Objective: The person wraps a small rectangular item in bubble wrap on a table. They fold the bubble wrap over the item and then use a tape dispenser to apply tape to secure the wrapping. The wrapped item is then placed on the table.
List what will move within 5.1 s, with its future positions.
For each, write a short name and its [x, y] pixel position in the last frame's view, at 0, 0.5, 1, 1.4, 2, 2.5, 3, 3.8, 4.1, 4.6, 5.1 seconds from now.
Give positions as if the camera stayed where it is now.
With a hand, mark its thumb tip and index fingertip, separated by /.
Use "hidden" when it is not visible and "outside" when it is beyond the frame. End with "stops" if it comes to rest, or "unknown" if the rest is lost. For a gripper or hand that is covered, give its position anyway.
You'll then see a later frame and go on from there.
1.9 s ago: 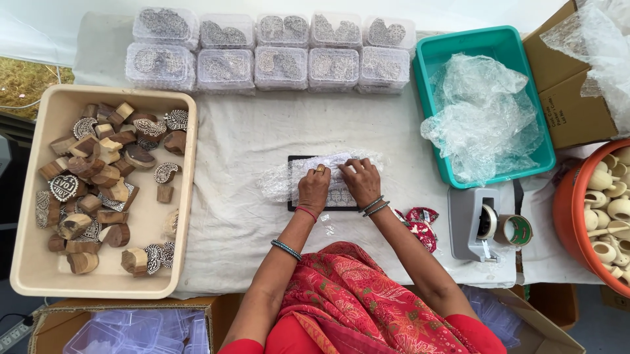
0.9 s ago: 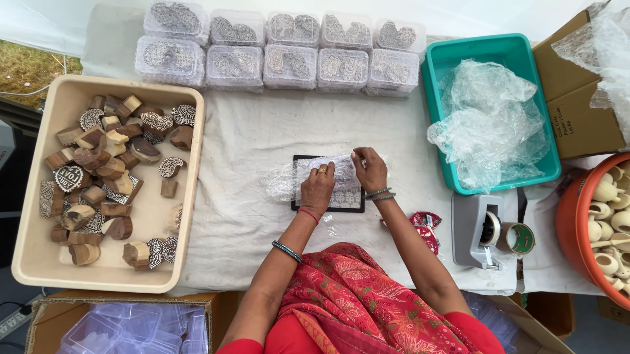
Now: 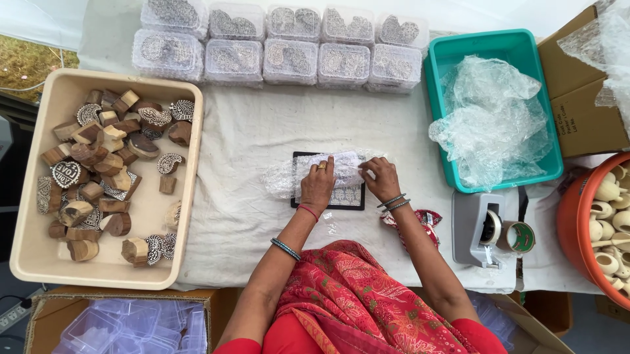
left hand: [336, 181]/[331, 156] [336, 182]/[330, 157] [327, 178]/[336, 160] [327, 178]/[333, 167] [335, 181]/[329, 159] [334, 177]/[329, 180] [330, 176]/[327, 169] [334, 177]/[331, 177] [335, 180]/[329, 176] [330, 179]/[325, 179] [320, 178]/[311, 181]
right hand: [360, 174]/[360, 166] [345, 170]/[348, 160] [341, 159]/[345, 157] [341, 157]/[349, 153] [350, 170]/[353, 166] [351, 175]/[348, 170] [344, 178]/[346, 177] [354, 186]/[353, 174] [355, 176]/[355, 173] [351, 168]/[355, 164] [351, 168]/[353, 152]

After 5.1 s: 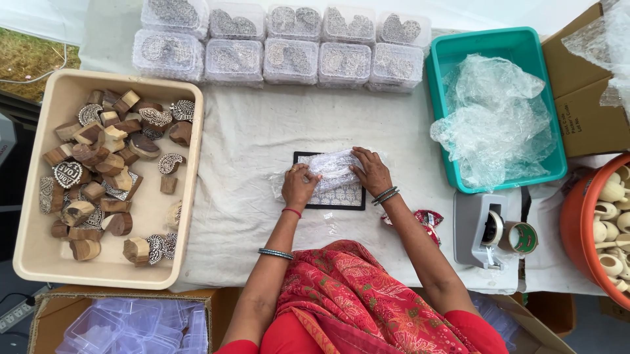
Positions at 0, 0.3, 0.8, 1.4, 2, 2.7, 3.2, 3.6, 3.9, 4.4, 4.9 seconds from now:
small rectangular item in bubble wrap: [331, 170] [328, 173] [333, 170] [332, 169] [341, 166] [354, 166] [356, 168] [356, 167] [357, 166] [353, 168] [353, 172]
strip of clear tape: hidden hidden hidden hidden hidden hidden [492, 246] [496, 248] [499, 254] [503, 257] [513, 266]
left hand: [320, 177]/[311, 181] [288, 178]/[285, 174] [345, 195]/[339, 167] [344, 196]/[341, 168] [347, 188]/[346, 166] [347, 182]/[353, 166] [345, 185]/[355, 168] [345, 184]/[356, 168] [345, 184]/[356, 168] [343, 184]/[353, 168] [346, 189]/[359, 173]
right hand: [350, 167]/[353, 151] [349, 167]/[354, 150] [366, 160]/[366, 147] [359, 170]/[364, 153] [364, 177]/[371, 154] [442, 227]/[442, 218] [495, 249]/[492, 250] [497, 251]/[498, 251] [502, 257]/[499, 260] [505, 263]/[505, 266] [510, 271]/[511, 272]

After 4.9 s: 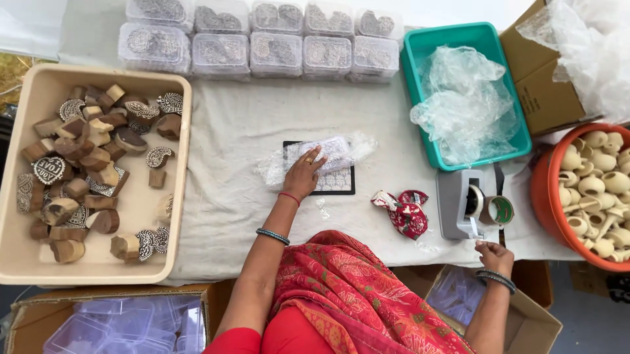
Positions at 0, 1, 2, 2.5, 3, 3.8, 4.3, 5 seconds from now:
small rectangular item in bubble wrap: [321, 157] [318, 156] [316, 157] [316, 155] [310, 156] stops
strip of clear tape: [478, 236] [324, 153] hidden hidden hidden hidden hidden hidden
left hand: [316, 174]/[327, 157] [314, 174]/[320, 153] [316, 172]/[319, 152] [317, 172]/[319, 149] [306, 171]/[296, 149] [283, 191]/[278, 194] [286, 159]/[273, 163] [274, 141]/[267, 151]
right hand: [477, 241]/[478, 242] [329, 153]/[330, 152] [324, 155]/[334, 149] [336, 161]/[341, 146] [315, 163]/[319, 140] [312, 162]/[298, 135] [309, 158]/[295, 147] [300, 167]/[297, 157]

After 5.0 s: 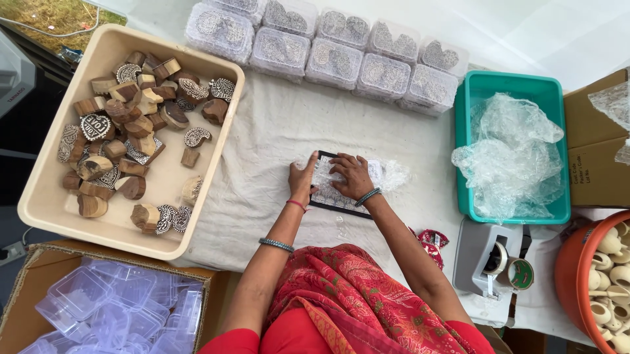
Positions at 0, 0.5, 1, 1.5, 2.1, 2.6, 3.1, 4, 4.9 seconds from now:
small rectangular item in bubble wrap: [346, 174] [351, 175] [354, 174] [357, 174] [357, 175] [362, 176] [361, 176] [358, 177] [365, 174]
left hand: [315, 154]/[303, 161] [304, 173]/[303, 164] [309, 171]/[309, 160] [329, 167]/[330, 156] [334, 190]/[324, 169] [342, 182]/[344, 158] [346, 184]/[353, 158] [336, 188]/[335, 167] [359, 189]/[360, 165]
right hand: [332, 185]/[332, 175] [332, 183]/[329, 169] [338, 181]/[336, 170] [345, 186]/[353, 166] [348, 169]/[350, 165] [352, 170]/[353, 162] [373, 169]/[373, 164] [361, 185]/[362, 167] [362, 186]/[364, 167]

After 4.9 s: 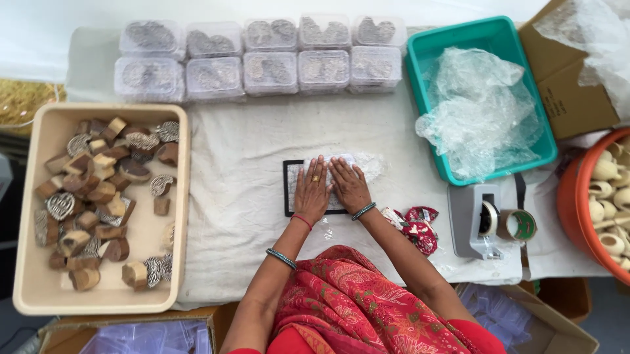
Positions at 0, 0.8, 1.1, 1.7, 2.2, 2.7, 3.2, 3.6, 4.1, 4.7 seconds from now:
right hand: [333, 181]/[330, 162] [349, 183]/[350, 169] [351, 177]/[350, 172] [347, 172]/[350, 154] [354, 167]/[358, 141] [357, 171]/[354, 165] [356, 167]/[364, 161] [362, 159]/[358, 157] [352, 166]/[363, 147] [347, 167]/[351, 161]

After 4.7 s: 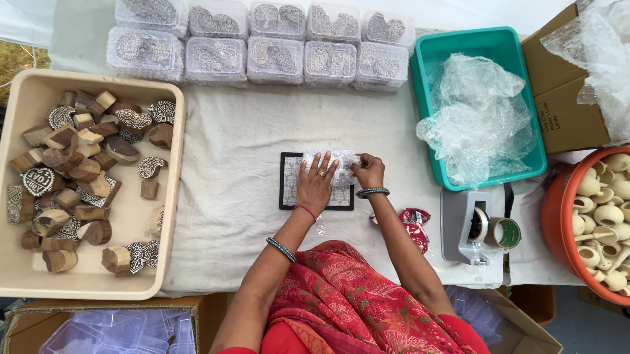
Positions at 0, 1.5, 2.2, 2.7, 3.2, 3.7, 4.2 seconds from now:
right hand: [350, 164]/[354, 158] [341, 175]/[336, 160] [336, 177]/[336, 160] [335, 179]/[334, 160] [338, 176]/[335, 159] [338, 169]/[333, 159] [342, 171]/[336, 158]

